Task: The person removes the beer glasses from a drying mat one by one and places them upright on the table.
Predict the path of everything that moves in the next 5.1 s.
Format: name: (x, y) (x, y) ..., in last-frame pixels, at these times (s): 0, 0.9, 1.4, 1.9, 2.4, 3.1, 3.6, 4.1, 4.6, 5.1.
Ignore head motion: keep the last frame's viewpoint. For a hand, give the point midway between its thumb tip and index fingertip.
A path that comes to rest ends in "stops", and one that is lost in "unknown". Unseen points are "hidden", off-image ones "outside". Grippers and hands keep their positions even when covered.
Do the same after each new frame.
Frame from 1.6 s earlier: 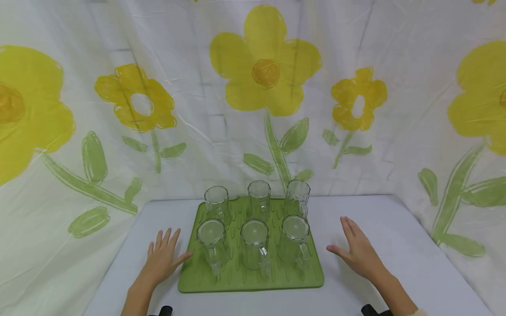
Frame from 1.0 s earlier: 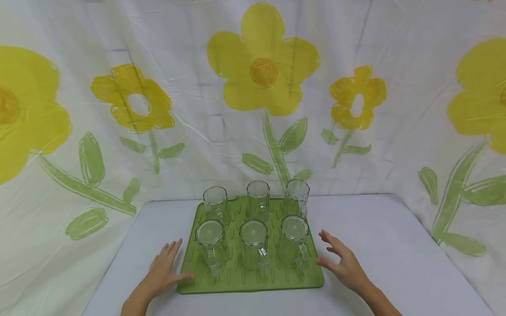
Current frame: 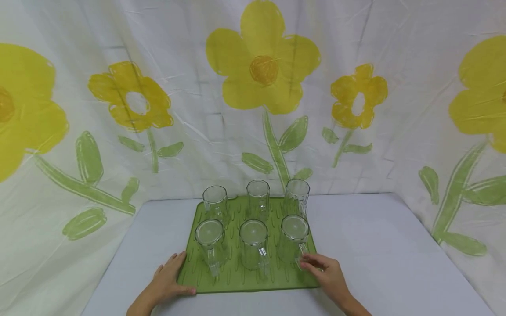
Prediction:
clear glass beer mug: (293, 241) (293, 239) (291, 237) (291, 231) (289, 223) (285, 218) (282, 213) (280, 209) (277, 204) (274, 205)
right hand: (298, 262) (301, 260) (304, 256) (308, 246) (307, 240) (305, 233) (302, 226) (299, 221) (295, 218) (292, 218)

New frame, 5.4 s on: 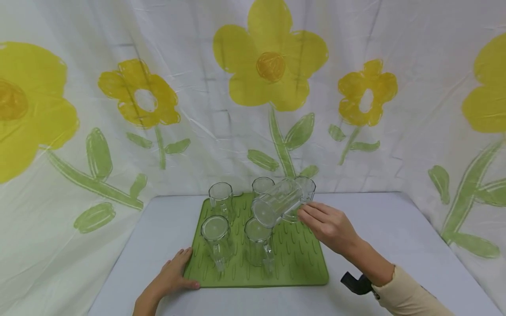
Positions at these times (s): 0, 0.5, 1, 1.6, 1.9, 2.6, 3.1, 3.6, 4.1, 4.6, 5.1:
clear glass beer mug: (277, 202) (276, 202) (275, 202) (272, 203) (270, 202) (266, 203) (264, 204) (263, 205) (262, 205) stops
left hand: (192, 267) (185, 255) (181, 218) (198, 195) (212, 193) (233, 183) (253, 186) (261, 194) (260, 194) (254, 190) (252, 191)
right hand: (297, 214) (296, 215) (295, 214) (293, 215) (291, 214) (287, 216) (283, 216) (283, 216) (281, 216) (278, 216) (281, 208)

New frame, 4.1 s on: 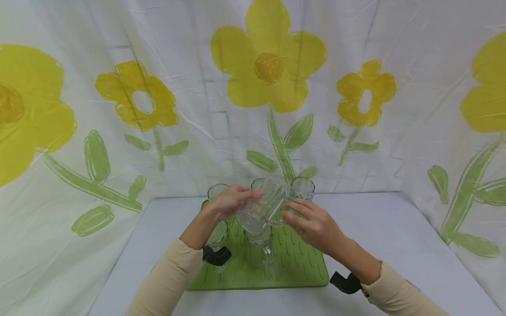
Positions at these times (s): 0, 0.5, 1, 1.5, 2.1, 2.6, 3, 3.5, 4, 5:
clear glass beer mug: (261, 206) (260, 204) (258, 203) (258, 204) (257, 205) (259, 206) (261, 207) (261, 207) (263, 207) (293, 179)
left hand: (260, 195) (254, 192) (251, 192) (248, 196) (247, 198) (250, 202) (252, 203) (253, 203) (254, 204) (223, 212)
right hand: (280, 218) (277, 218) (281, 209) (289, 201) (286, 199) (284, 200) (284, 202) (286, 202) (288, 200) (316, 179)

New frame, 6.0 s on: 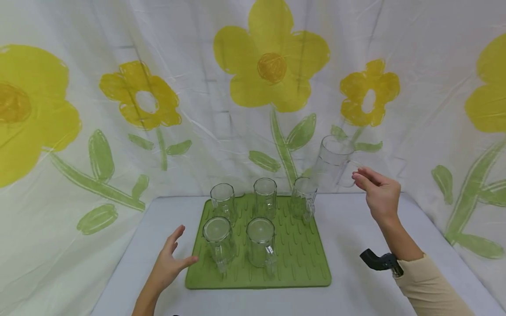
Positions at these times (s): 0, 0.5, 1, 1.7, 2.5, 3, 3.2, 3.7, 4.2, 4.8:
clear glass beer mug: (331, 163) (338, 166) (336, 175) (332, 186) stops
left hand: (188, 241) (193, 256) (194, 265) (195, 270) unknown
right hand: (354, 171) (358, 175) (353, 183) (345, 195) (340, 202) (344, 204) (339, 206) (317, 210) (305, 211) (305, 210)

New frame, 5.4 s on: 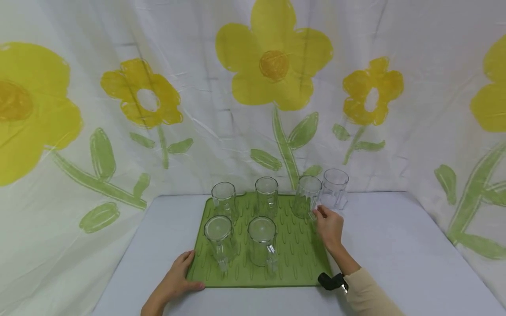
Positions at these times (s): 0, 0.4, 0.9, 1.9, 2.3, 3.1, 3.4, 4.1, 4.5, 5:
clear glass beer mug: (307, 197) (306, 197) (306, 197) (305, 192) (301, 192) (297, 190) (296, 190) (292, 186) stops
right hand: (312, 209) (315, 208) (317, 207) (320, 203) (319, 202) (315, 201) (315, 200) stops

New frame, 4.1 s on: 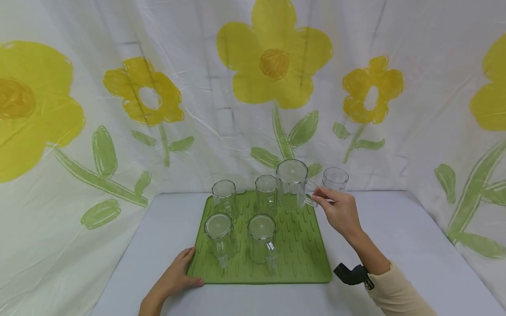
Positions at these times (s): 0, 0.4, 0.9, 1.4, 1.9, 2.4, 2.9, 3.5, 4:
clear glass beer mug: (292, 184) (291, 184) (291, 182) (290, 181) (287, 179) (286, 181) (284, 184) (280, 185) (280, 186)

